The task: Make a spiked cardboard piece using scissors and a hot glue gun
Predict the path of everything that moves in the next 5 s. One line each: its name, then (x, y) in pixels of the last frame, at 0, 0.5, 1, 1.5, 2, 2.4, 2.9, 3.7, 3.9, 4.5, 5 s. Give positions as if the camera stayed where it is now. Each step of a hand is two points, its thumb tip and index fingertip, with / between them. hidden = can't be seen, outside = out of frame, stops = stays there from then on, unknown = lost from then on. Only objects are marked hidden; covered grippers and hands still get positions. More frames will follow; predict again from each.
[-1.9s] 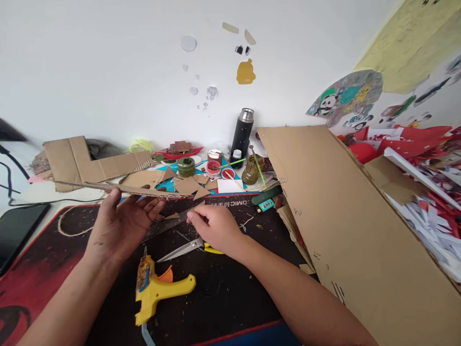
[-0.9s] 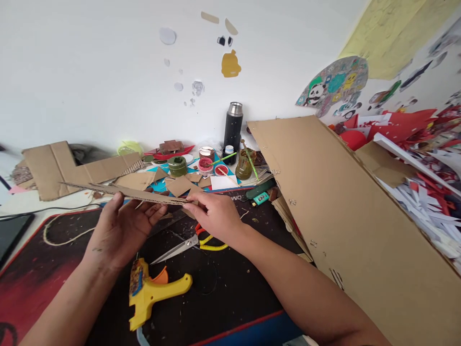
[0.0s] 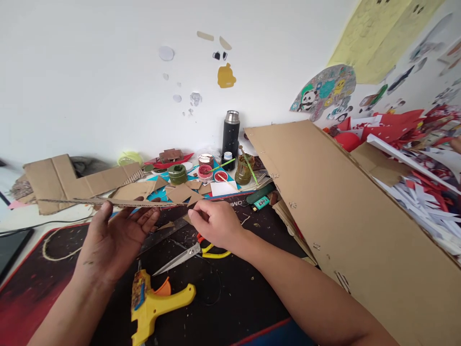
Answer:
left hand: (119, 193)/(127, 193) (118, 193)/(124, 193) (126, 195)/(134, 192) (127, 198)/(141, 194) (122, 200)/(133, 190) (111, 203)/(125, 188) (101, 202)/(117, 193) (90, 205)/(122, 185) (94, 206)/(120, 184) (98, 203)/(117, 182) (97, 206)/(127, 192)
right hand: (189, 212)/(196, 222) (183, 218)/(200, 232) (181, 216)/(185, 212) (185, 211)/(184, 219) (186, 211)/(184, 218) (186, 209)/(187, 217) (185, 211)/(186, 220) (186, 207)/(185, 208) (185, 207)/(185, 209) (185, 209)/(185, 211) (187, 206)/(187, 212)

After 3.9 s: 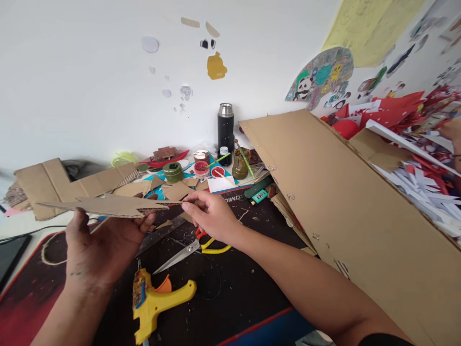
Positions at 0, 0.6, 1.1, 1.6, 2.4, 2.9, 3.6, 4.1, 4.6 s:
spiked cardboard piece: (109, 205) (110, 204) (110, 204) (98, 205) (81, 205) (67, 206) (79, 205) (85, 204) (85, 204)
yellow hot glue gun: (151, 302) (151, 302) (151, 302) (151, 302) (149, 302) (162, 229) (189, 200) (199, 195) (199, 194)
left hand: (80, 208)/(111, 185) (84, 205)/(107, 183) (85, 209)/(119, 193) (71, 206)/(111, 195) (46, 201)/(102, 196) (18, 215)/(92, 191) (39, 207)/(98, 191) (43, 207)/(101, 191) (43, 208)/(99, 190)
right hand: (181, 205)/(181, 206) (182, 207)/(182, 209) (182, 204)/(184, 209) (166, 235)/(171, 236) (156, 321)/(164, 292) (157, 241)/(170, 243) (178, 203)/(184, 216) (183, 196)/(188, 213) (183, 196)/(188, 212)

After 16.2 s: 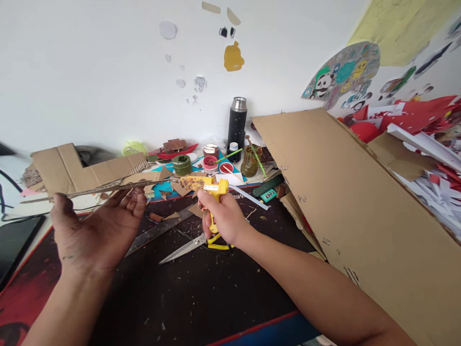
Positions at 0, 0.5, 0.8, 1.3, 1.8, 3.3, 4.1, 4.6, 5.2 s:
spiked cardboard piece: (97, 190) (97, 191) (97, 191) (96, 191) (96, 191) (97, 190) (64, 191) (76, 191) (86, 192)
yellow hot glue gun: (209, 186) (210, 186) (210, 186) (209, 186) (209, 187) (209, 186) (183, 220) (158, 273) (162, 279)
left hand: (52, 185)/(107, 180) (54, 185)/(108, 180) (55, 184)/(107, 181) (53, 181)/(101, 182) (51, 180)/(101, 183) (50, 189)/(108, 180) (15, 182)/(75, 185) (30, 185)/(90, 181) (34, 181)/(94, 180)
right hand: (194, 189)/(200, 208) (195, 189)/(200, 208) (194, 189)/(199, 208) (194, 189)/(200, 208) (193, 190)/(200, 210) (194, 190)/(200, 209) (169, 234)/(184, 236) (159, 297)/(174, 265) (166, 244)/(173, 242)

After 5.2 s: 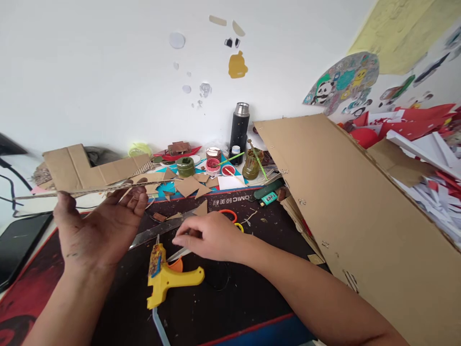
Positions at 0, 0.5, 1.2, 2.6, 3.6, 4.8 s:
spiked cardboard piece: (97, 190) (116, 192) (127, 195) (125, 193) (118, 194) (122, 199)
left hand: (54, 179)/(105, 180) (95, 187)/(127, 177) (96, 191)/(124, 171) (99, 189)/(123, 171) (78, 193)/(111, 172) (93, 198)/(115, 171)
right hand: (170, 242)/(176, 241) (188, 207)/(194, 197) (193, 204)/(197, 201) (195, 203)/(195, 201) (189, 200)/(193, 220) (188, 201)/(197, 218)

